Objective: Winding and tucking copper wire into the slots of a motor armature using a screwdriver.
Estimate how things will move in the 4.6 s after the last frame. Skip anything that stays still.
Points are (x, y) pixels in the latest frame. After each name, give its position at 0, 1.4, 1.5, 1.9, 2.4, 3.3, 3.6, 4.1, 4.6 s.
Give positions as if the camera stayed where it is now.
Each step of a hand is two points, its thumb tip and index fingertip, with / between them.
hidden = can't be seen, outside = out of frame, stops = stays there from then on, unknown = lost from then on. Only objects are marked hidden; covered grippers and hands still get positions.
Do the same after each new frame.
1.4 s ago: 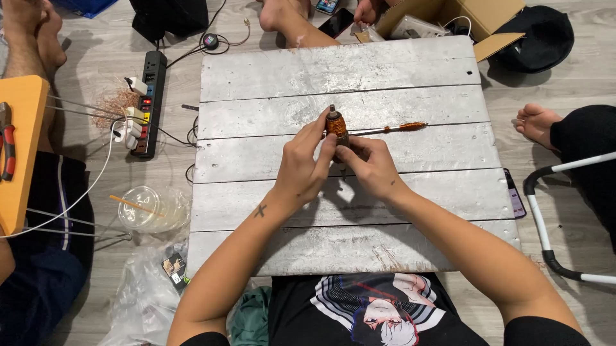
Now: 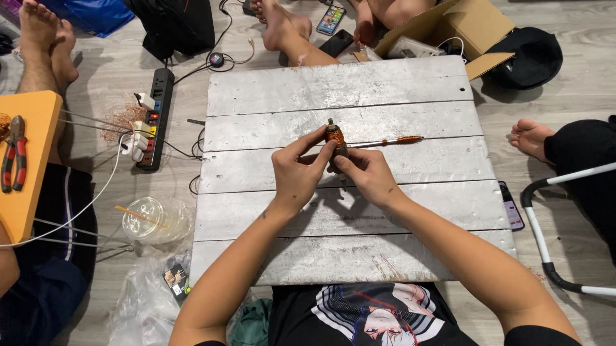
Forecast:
motor armature with copper windings: (338, 150) (344, 142) (343, 144) (342, 150) (347, 159) (350, 151) stops
left hand: (335, 142)/(326, 124) (331, 143)/(332, 145) (329, 144)/(330, 146) (329, 142)/(329, 142) (335, 151)/(337, 151) (343, 152)/(338, 124) (340, 149)/(347, 133) (342, 154)/(348, 139) (343, 148)/(348, 137)
right hand: (332, 159)/(331, 172) (345, 149)/(345, 163) (342, 152)/(343, 160) (339, 161)/(338, 153) (333, 168)/(332, 148) (342, 148)/(337, 141) (343, 147)/(334, 146) (346, 156)/(335, 150) (343, 164)/(334, 145)

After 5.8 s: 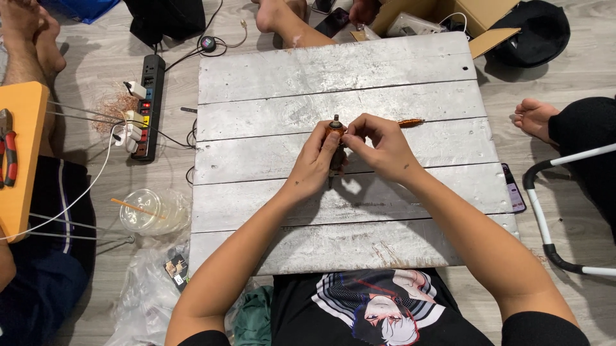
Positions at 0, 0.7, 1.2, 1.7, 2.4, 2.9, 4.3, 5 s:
motor armature with copper windings: (337, 149) (336, 153) (335, 152) (336, 152) (328, 148) (323, 142) (337, 154) (340, 157)
left hand: (335, 130)/(347, 131) (331, 134)/(349, 134) (331, 132)/(348, 134) (333, 134)/(347, 139) (332, 130)/(345, 138) (316, 119)/(331, 123) (335, 133)/(345, 139) (341, 135)/(351, 142)
right hand: (344, 139)/(347, 141) (350, 144)/(352, 148) (349, 143)/(351, 148) (349, 142)/(351, 145) (344, 139)/(347, 144) (329, 156)/(322, 156) (337, 136)/(338, 134) (345, 132)/(345, 136)

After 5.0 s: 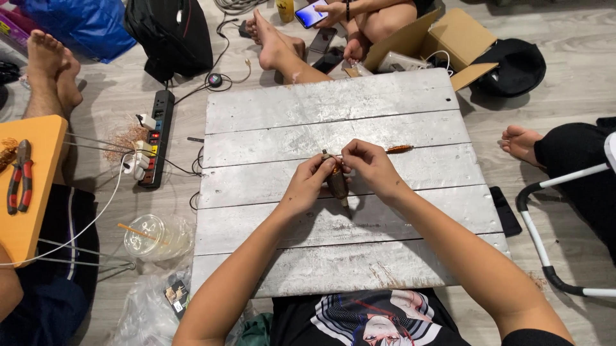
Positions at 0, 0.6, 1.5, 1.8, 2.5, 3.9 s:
motor armature with copper windings: (337, 181) (336, 182) (323, 165) (322, 162) (322, 161) (334, 185)
left hand: (338, 161)/(347, 167) (334, 160)/(341, 172) (312, 148)/(328, 147) (310, 147)/(325, 146) (308, 147)/(324, 145) (335, 160)/(346, 177)
right hand: (341, 158)/(342, 161) (339, 157)/(335, 159) (329, 173)/(320, 174) (326, 173)/(320, 161) (325, 175)/(324, 159) (336, 163)/(337, 160)

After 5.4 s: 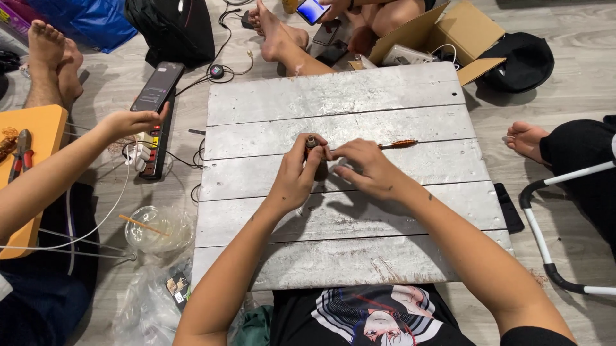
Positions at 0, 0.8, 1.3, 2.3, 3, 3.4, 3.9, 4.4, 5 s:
motor armature with copper windings: (319, 163) (331, 160) (331, 159) (334, 159) (330, 162) (332, 166) (335, 179) stops
left hand: (319, 147)/(327, 146) (325, 146)/(332, 134) (325, 144)/(333, 133) (330, 146)/(331, 132) (326, 146)/(328, 137) (329, 145)/(331, 140) (338, 159)/(337, 153) (339, 158)/(340, 155) (330, 161)/(338, 159)
right hand: (335, 170)/(331, 162) (328, 174)/(333, 179) (330, 174)/(329, 170) (329, 175)/(330, 161) (328, 174)/(334, 166) (334, 159)/(330, 141) (339, 158)/(338, 157) stops

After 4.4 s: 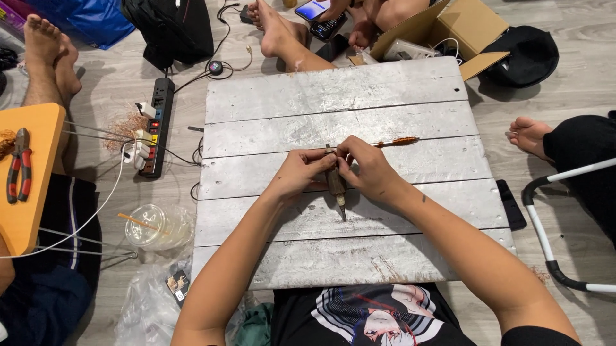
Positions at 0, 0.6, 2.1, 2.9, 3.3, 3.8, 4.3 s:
motor armature with copper windings: (335, 179) (335, 180) (336, 179) (330, 151) (332, 150) (334, 154) (333, 160)
left hand: (338, 156)/(339, 153) (329, 159)/(337, 156) (332, 159)/(336, 155) (320, 138)/(320, 128) (320, 139)/(319, 129) (319, 159)/(317, 139) (313, 169)/(316, 149)
right hand: (337, 157)/(337, 156) (339, 156)/(338, 154) (340, 150)/(338, 149) (332, 164)/(325, 146) (333, 165)/(326, 148) (334, 168)/(332, 150) (332, 174)/(334, 153)

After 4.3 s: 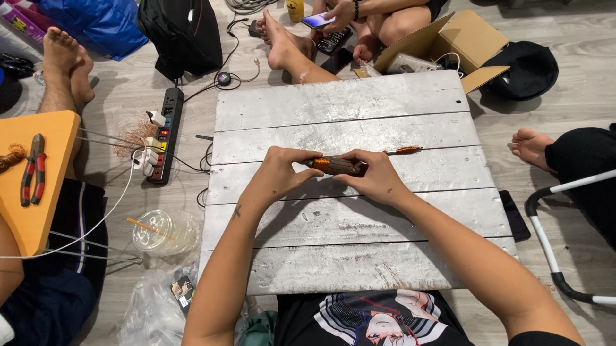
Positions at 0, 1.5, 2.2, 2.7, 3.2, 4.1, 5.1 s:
left hand: (318, 174)/(320, 154) (332, 148)/(327, 146) (336, 150)/(336, 134) (335, 148)/(330, 134) (335, 149)/(328, 136) (318, 157)/(321, 142) (319, 173)/(322, 157)
right hand: (336, 179)/(338, 159) (334, 171)/(340, 160) (333, 173)/(342, 162) (332, 172)/(336, 158) (331, 171)/(337, 158) (333, 177)/(336, 178) (330, 186)/(335, 171)

